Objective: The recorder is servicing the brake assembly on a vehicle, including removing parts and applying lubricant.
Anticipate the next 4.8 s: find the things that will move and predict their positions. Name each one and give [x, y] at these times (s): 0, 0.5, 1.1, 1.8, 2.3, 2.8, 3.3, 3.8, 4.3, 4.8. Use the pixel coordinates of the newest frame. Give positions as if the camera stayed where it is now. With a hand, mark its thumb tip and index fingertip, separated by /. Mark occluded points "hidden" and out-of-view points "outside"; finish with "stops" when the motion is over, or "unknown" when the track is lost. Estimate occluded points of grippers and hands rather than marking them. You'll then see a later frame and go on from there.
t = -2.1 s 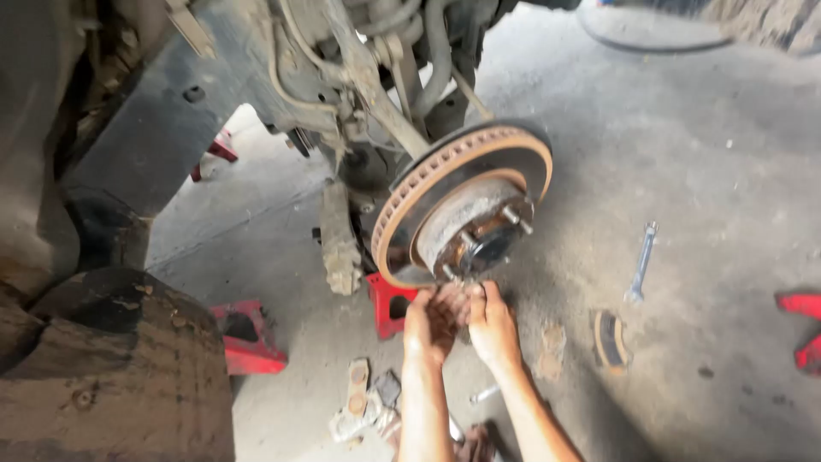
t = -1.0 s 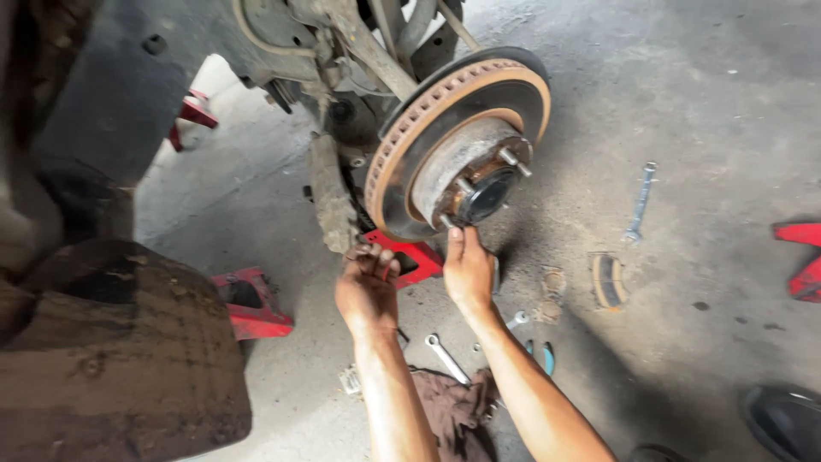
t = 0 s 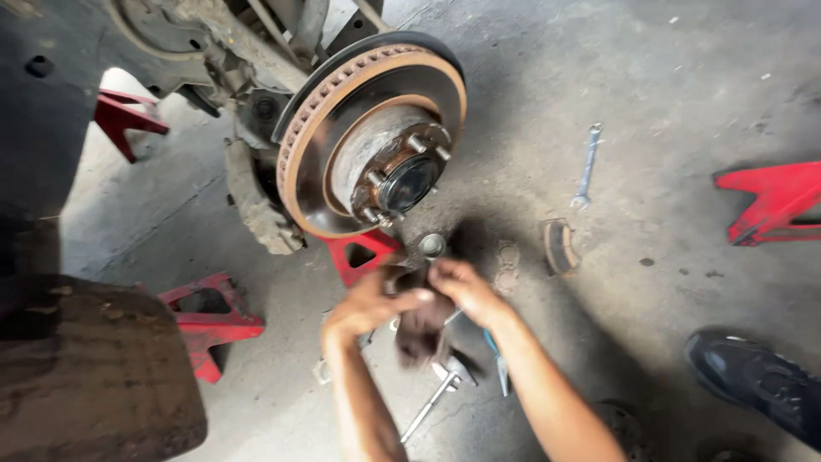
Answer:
vented brake rotor with hub: [375, 144] [375, 144] [401, 124] [409, 107] [413, 107] [398, 118] [390, 127] [395, 131] [395, 133] [404, 114]
brown shop rag: [421, 314] [369, 295] [380, 312] stops
small combination wrench: [453, 317] [466, 289] [434, 243] [409, 229] [435, 218] [404, 225] [365, 238] [414, 216] [421, 191] [370, 232]
small steel bolt: [396, 218] [396, 218] [396, 218] [410, 197] [412, 197] [406, 195] [395, 195] [402, 196] stops
left hand: [422, 295]/[401, 258] [366, 246]/[338, 241] [375, 173]/[278, 113] [354, 142]/[311, 138] [356, 147]/[315, 143] [386, 170]/[281, 129] [387, 157]/[291, 121] [386, 155]/[301, 128] [387, 160]/[307, 131] [393, 159]/[292, 123]
right hand: [430, 277]/[425, 285] [476, 293]/[468, 279] [429, 227]/[427, 226] [415, 209]/[405, 230] [428, 201]/[435, 207] [412, 207]/[401, 226] [408, 207]/[381, 238] [417, 196]/[431, 202] [420, 191]/[446, 179] [414, 211]/[391, 236]

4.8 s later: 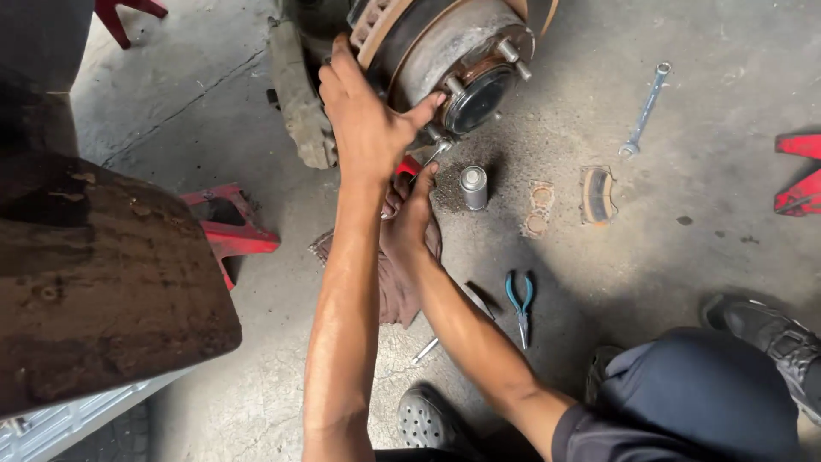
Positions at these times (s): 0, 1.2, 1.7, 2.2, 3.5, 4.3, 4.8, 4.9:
vented brake rotor with hub: [452, 54] [449, 91] [449, 84] [461, 84] [460, 74] [451, 73] [457, 60] [453, 65]
small combination wrench: [417, 177] [444, 192] [458, 187] [464, 158] [431, 184] [472, 161] [449, 189] [439, 201]
small steel bolt: [443, 142] [446, 164] [447, 158] [448, 153] [451, 158] [443, 157] [444, 164] [442, 173]
left hand: [442, 100]/[335, 37] [452, 128]/[349, 64] [448, 118]/[347, 53] [452, 120]/[356, 50] [455, 122]/[362, 56] [449, 113]/[358, 41] [451, 118]/[359, 48] [451, 120]/[359, 54]
right hand: [439, 167]/[409, 192] [448, 182]/[430, 186] [460, 176]/[453, 204] [451, 166]/[472, 164] [446, 171]/[415, 198] [455, 160]/[467, 163] [446, 177]/[440, 199] [443, 184]/[429, 208]

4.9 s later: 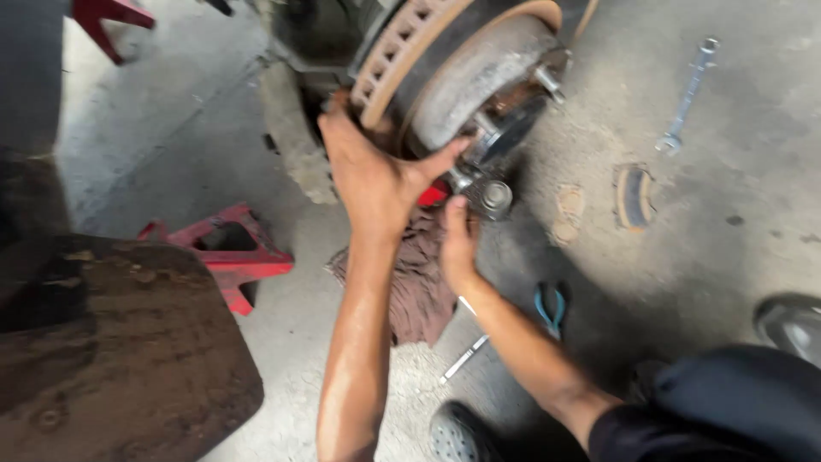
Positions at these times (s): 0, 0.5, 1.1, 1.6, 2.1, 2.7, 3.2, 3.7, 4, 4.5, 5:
vented brake rotor with hub: [464, 74] [464, 69] [446, 72] [460, 65] [461, 65] [451, 69] [454, 79] [457, 74] [435, 97] [413, 40] [411, 49]
small combination wrench: [459, 212] [445, 226] [474, 180] [471, 196] [450, 211] [478, 172] [486, 166] [487, 166] [465, 187] [467, 155] [461, 163]
small steel bolt: [459, 180] [460, 162] [447, 160] [456, 168] [455, 157] [443, 170] [446, 174] [444, 160] [446, 163] [449, 126] [445, 133]
left hand: [468, 140]/[345, 80] [454, 124]/[330, 77] [441, 131]/[321, 58] [454, 130]/[330, 69] [444, 129]/[325, 67] [393, 72]/[352, 76] [410, 81]/[369, 69] [407, 89]/[371, 79] [392, 69]/[365, 55] [381, 43]/[329, 18] [373, 54]/[335, 39]
right hand: [462, 192]/[448, 219] [468, 209]/[436, 248] [455, 168]/[459, 173] [467, 179]/[458, 205] [470, 206]/[435, 244] [460, 179]/[479, 174] [465, 179]/[489, 138] [476, 173]/[500, 173] [457, 171]/[458, 171] [450, 145]/[452, 157] [446, 145]/[452, 159]

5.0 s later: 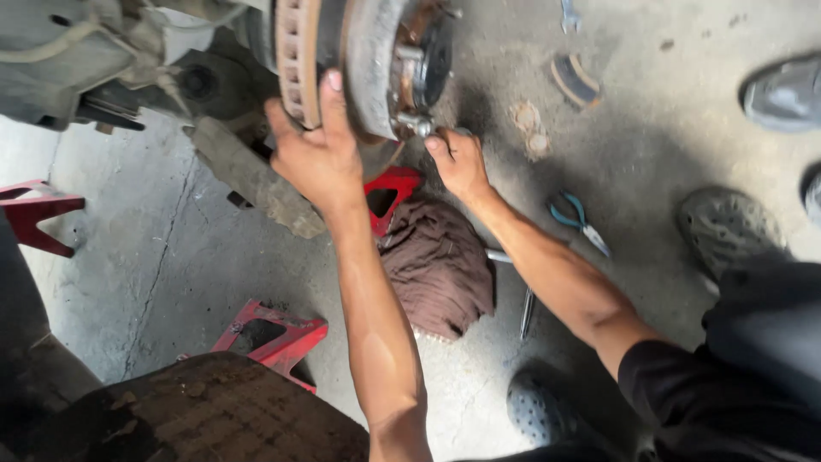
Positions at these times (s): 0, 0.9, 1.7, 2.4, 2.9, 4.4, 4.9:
vented brake rotor with hub: [366, 62] [383, 30] [373, 50] [374, 61] [374, 74] [370, 69] [374, 66]
small combination wrench: [448, 141] [446, 129] [436, 118] [425, 136] [433, 127] [443, 130] [450, 121]
small steel bolt: [419, 126] [435, 101] [426, 95] [439, 99] [426, 113] [429, 123] [431, 123]
left hand: [341, 80]/[301, 93] [345, 44]/[310, 50] [342, 61]/[313, 57] [339, 65]/[305, 66] [350, 69]/[323, 74] [338, 73]/[314, 84] [341, 73]/[319, 88]
right hand: [428, 133]/[438, 144] [459, 116]/[458, 153] [438, 116]/[440, 140] [450, 129]/[440, 170] [434, 127]/[435, 165] [450, 120]/[447, 157] [450, 108]/[436, 135]

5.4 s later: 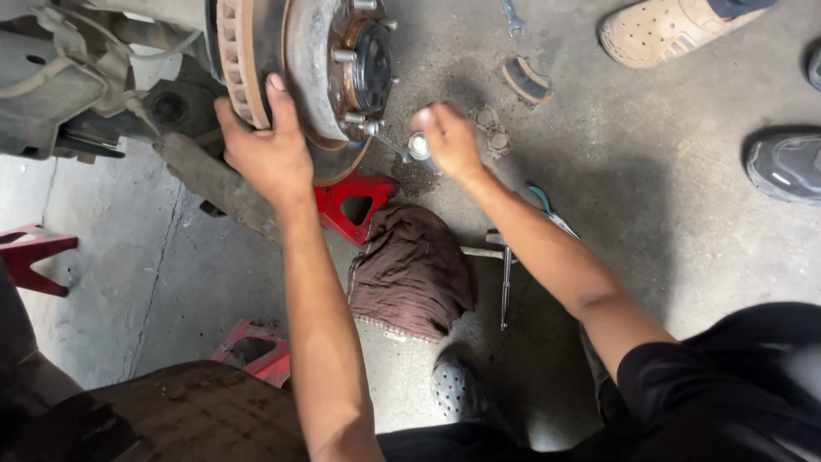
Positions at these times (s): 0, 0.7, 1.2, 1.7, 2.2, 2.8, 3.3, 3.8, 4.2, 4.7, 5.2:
vented brake rotor with hub: [308, 67] [316, 19] [300, 40] stops
small combination wrench: [390, 142] [390, 142] [371, 139] [374, 147] [377, 174] [383, 149] [380, 135] [381, 165] [383, 164] [387, 162] [382, 151]
large combination wrench: [511, 15] [511, 15] [511, 15] [511, 15] [486, 1] [466, 65] [422, 188] [407, 229] [406, 221] [392, 236] [387, 246]
left hand: [276, 76]/[259, 90] [287, 59]/[268, 80] [381, 111]/[372, 118] [383, 124]/[381, 130] [380, 136]/[379, 145] [377, 127]/[381, 130] [383, 123]/[395, 126] [376, 121]/[385, 122] [378, 117]/[372, 136] [374, 112]/[377, 127] [379, 103]/[370, 127]
right hand: [422, 116]/[420, 124] [505, 98]/[519, 77] [527, 194]/[541, 176] [504, 128]/[512, 110] [500, 60]/[504, 35] [477, 112]/[476, 107] [440, 173]/[426, 198] [410, 220]/[406, 209] [399, 213]/[400, 201] [391, 209]/[387, 200] [404, 223]/[387, 223]

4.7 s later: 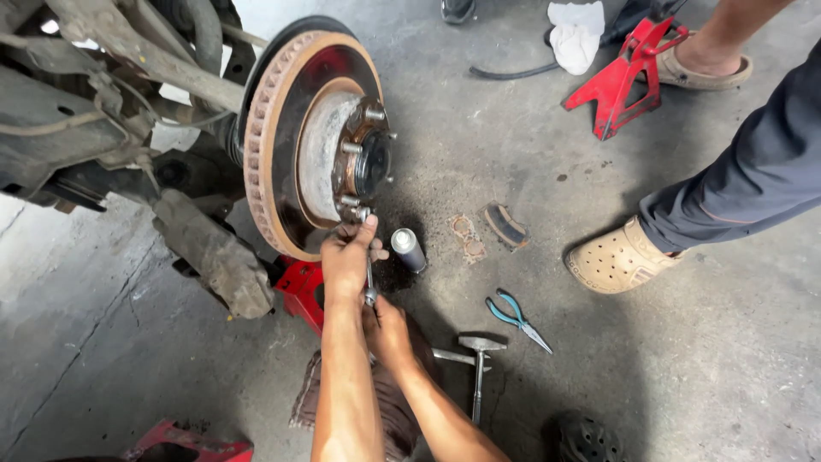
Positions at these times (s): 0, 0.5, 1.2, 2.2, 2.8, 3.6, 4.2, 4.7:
small combination wrench: [368, 261] [367, 251] [358, 260] [353, 252] [361, 259] [372, 248] [379, 249] hidden
large combination wrench: [378, 321] [372, 330] [364, 342] [340, 347] [374, 351] [389, 306] [375, 309] hidden
left hand: [369, 216]/[369, 229] [376, 210]/[363, 228] [297, 182]/[268, 180] [284, 173]/[268, 172] [287, 171]/[268, 173] [288, 170]/[272, 174] [284, 156]/[265, 168] [283, 164]/[270, 173]
right hand: [367, 303]/[363, 295] [375, 320]/[358, 319] [356, 368]/[370, 389] [325, 385]/[316, 398] [352, 277]/[347, 287] [353, 281]/[365, 278] [357, 300]/[359, 310] unknown

